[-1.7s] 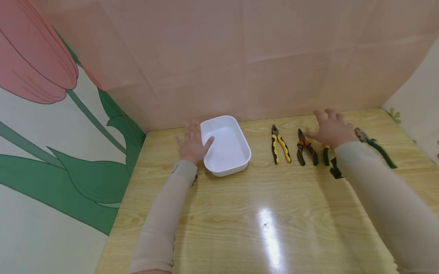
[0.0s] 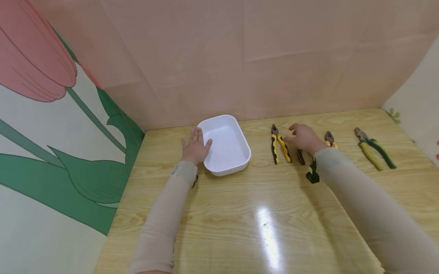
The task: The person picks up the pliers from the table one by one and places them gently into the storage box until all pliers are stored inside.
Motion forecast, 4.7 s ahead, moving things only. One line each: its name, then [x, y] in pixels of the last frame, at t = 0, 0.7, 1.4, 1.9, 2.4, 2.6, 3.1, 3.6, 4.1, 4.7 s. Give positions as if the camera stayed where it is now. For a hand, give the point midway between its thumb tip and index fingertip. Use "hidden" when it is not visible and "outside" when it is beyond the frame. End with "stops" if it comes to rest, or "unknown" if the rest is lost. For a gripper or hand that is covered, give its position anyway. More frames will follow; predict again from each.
right hand: [295, 134] [290, 141] [292, 147] [293, 148] [291, 149] [291, 148] [290, 150] [289, 151] [285, 148] [285, 144]

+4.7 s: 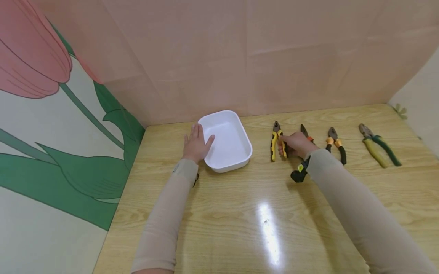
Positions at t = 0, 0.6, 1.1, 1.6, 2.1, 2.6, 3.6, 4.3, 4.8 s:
yellow and black pliers: [277, 139] [278, 139] [277, 139] [277, 139] [278, 139] [277, 136] [274, 129] [270, 124] [261, 122]
right hand: [286, 141] [286, 140] [287, 139] [287, 139] [288, 139] [288, 138] [284, 132] [280, 126] [272, 125]

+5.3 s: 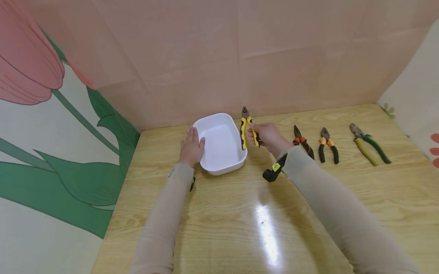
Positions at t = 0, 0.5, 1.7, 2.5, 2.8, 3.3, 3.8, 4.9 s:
yellow and black pliers: [247, 126] [241, 127] [222, 133] [217, 139] [215, 141] [211, 143] [209, 145] [209, 149]
right hand: [257, 128] [251, 129] [232, 136] [227, 141] [225, 143] [221, 145] [219, 146] [218, 150]

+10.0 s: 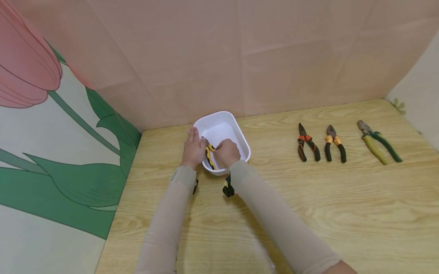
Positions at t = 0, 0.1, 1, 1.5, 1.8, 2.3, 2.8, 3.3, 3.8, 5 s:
right hand: [223, 153] [223, 153] [224, 146] [219, 144] [219, 144] [221, 140] [227, 141] [234, 140] [242, 137] [263, 132]

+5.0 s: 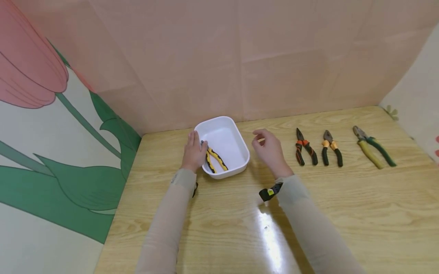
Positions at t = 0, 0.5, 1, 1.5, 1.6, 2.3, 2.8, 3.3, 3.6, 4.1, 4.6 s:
right hand: [262, 136] [273, 135] [285, 133] [301, 133] [304, 134] [316, 135] [315, 140] [315, 142] [316, 143] [317, 146] [317, 150]

